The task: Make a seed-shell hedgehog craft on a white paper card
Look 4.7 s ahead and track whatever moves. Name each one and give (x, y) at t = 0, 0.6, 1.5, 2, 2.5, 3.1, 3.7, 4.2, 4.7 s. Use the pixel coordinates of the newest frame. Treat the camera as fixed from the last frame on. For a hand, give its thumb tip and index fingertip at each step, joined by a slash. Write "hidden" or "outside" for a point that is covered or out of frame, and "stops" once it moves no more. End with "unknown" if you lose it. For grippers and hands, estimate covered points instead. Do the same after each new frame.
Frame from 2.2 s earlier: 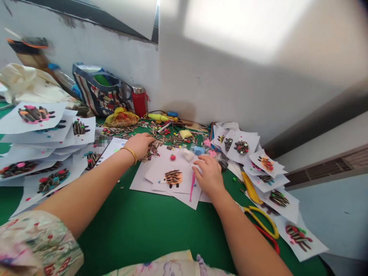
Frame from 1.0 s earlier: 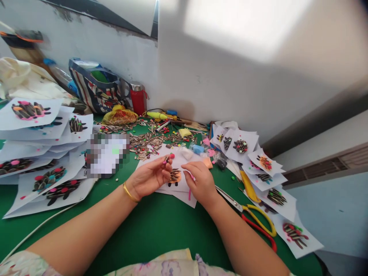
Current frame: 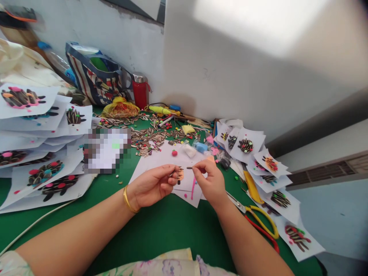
small bunch of sunflower seed shells: (175, 172) (156, 156) (160, 162) (175, 173) (160, 166) (159, 165) (159, 165) (164, 167) (172, 178)
left hand: (175, 169)/(178, 170) (157, 153)/(159, 152) (163, 159)/(168, 155) (178, 173)/(182, 168) (164, 161)/(169, 157) (162, 160)/(167, 156) (162, 160)/(167, 156) (163, 156)/(173, 156) (168, 157)/(183, 167)
right hand: (195, 169)/(193, 171) (187, 170)/(186, 174) (186, 169)/(185, 171) (178, 178)/(175, 174) (191, 171)/(188, 172) (187, 172)/(186, 175) (186, 173)/(184, 175) (188, 167)/(187, 168) (177, 178)/(171, 176)

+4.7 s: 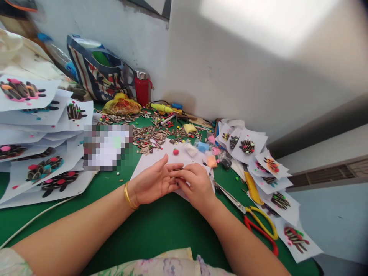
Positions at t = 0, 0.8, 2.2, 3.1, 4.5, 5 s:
small bunch of sunflower seed shells: (174, 177) (159, 161) (172, 169) (186, 174) hidden hidden
left hand: (170, 156)/(185, 166) (156, 151)/(162, 150) (163, 150)/(179, 154) (151, 143)/(163, 143) (156, 139)/(157, 136) (148, 130)/(149, 128)
right hand: (179, 177)/(173, 175) (191, 176)/(187, 177) (183, 176)/(185, 176) (191, 174)/(187, 174) (194, 170)/(189, 170) (194, 169)/(190, 170)

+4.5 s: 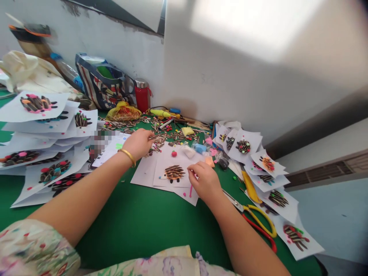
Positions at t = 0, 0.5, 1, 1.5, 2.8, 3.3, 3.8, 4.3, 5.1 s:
small bunch of sunflower seed shells: (154, 138) (155, 138) (156, 138) (157, 153) (177, 168) hidden hidden hidden hidden
left hand: (155, 142)/(156, 139) (148, 134)/(148, 133) (155, 138)/(158, 133) (160, 149)/(160, 148) (176, 169)/(175, 171) (169, 181)/(170, 181) (168, 180)/(167, 181) (173, 175)/(168, 176) (158, 195)/(168, 185)
right hand: (191, 170)/(186, 171) (191, 169)/(187, 170) (190, 170)/(186, 171) (190, 169)/(186, 167) (182, 176)/(179, 174) (178, 182)/(172, 178) (172, 181)/(176, 179) (174, 180)/(178, 178) (180, 188)/(178, 188)

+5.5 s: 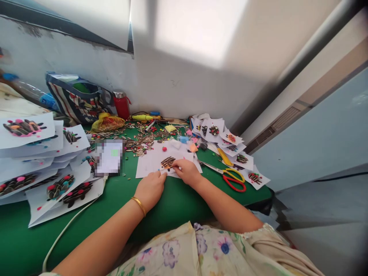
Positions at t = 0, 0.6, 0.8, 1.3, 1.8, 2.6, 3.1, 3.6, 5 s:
small bunch of sunflower seed shells: hidden hidden hidden (166, 173) (174, 165) hidden hidden hidden hidden
left hand: (161, 181)/(167, 174) (162, 182)/(166, 175) (161, 182)/(166, 176) (167, 176)/(168, 163) (163, 181)/(168, 176) (163, 182)/(168, 178) (149, 150)/(150, 152) (154, 155)/(159, 149) (152, 168)/(151, 163)
right hand: (174, 167)/(171, 167) (169, 166)/(169, 167) (169, 166)/(168, 167) (171, 178)/(166, 175) (177, 165)/(174, 166) (174, 166)/(172, 168) (187, 161)/(181, 161) (186, 165)/(181, 167) (189, 163)/(185, 166)

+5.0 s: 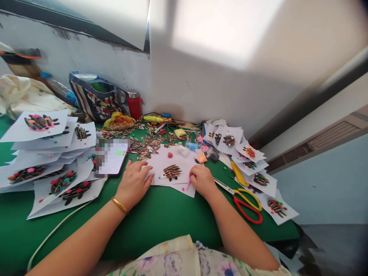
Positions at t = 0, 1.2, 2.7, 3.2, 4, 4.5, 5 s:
pink sculpting stick: (189, 183) (188, 178) (191, 178) (195, 180) (196, 169) stops
left hand: (152, 175)/(152, 170) (153, 176)/(154, 174) (157, 182)/(160, 176) (156, 183)/(160, 176) (156, 183)/(161, 176) (156, 183)/(160, 176) (156, 179)/(158, 174)
right hand: (194, 175)/(190, 178) (195, 166)/(194, 164) (193, 171)/(190, 169) (197, 171)/(191, 170) (183, 175)/(182, 170) (179, 161)/(177, 161) (172, 149)/(169, 150)

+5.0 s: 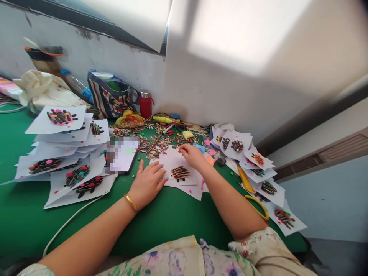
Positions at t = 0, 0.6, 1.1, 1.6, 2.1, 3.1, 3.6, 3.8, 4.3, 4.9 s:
red clay ball: (180, 150) (188, 169) (195, 169) (186, 178) (183, 182) (181, 185) (183, 183) (185, 183) (182, 181) (188, 180)
left hand: (165, 179)/(167, 174) (172, 170)/(172, 170) (150, 168)/(152, 166) (180, 180)/(179, 176) (182, 182)/(181, 185) (180, 183)/(177, 188) (177, 183)/(180, 183) (178, 182)/(182, 180) (178, 181)/(177, 181) (177, 178)/(177, 176)
right hand: (181, 150)/(179, 151) (188, 167)/(187, 167) (192, 170)/(192, 168) (183, 181)/(184, 173) (182, 184)/(180, 183) (182, 185)/(180, 186) (183, 184)/(180, 185) (183, 183)/(179, 183) (184, 181)/(178, 179) (181, 184)/(184, 180)

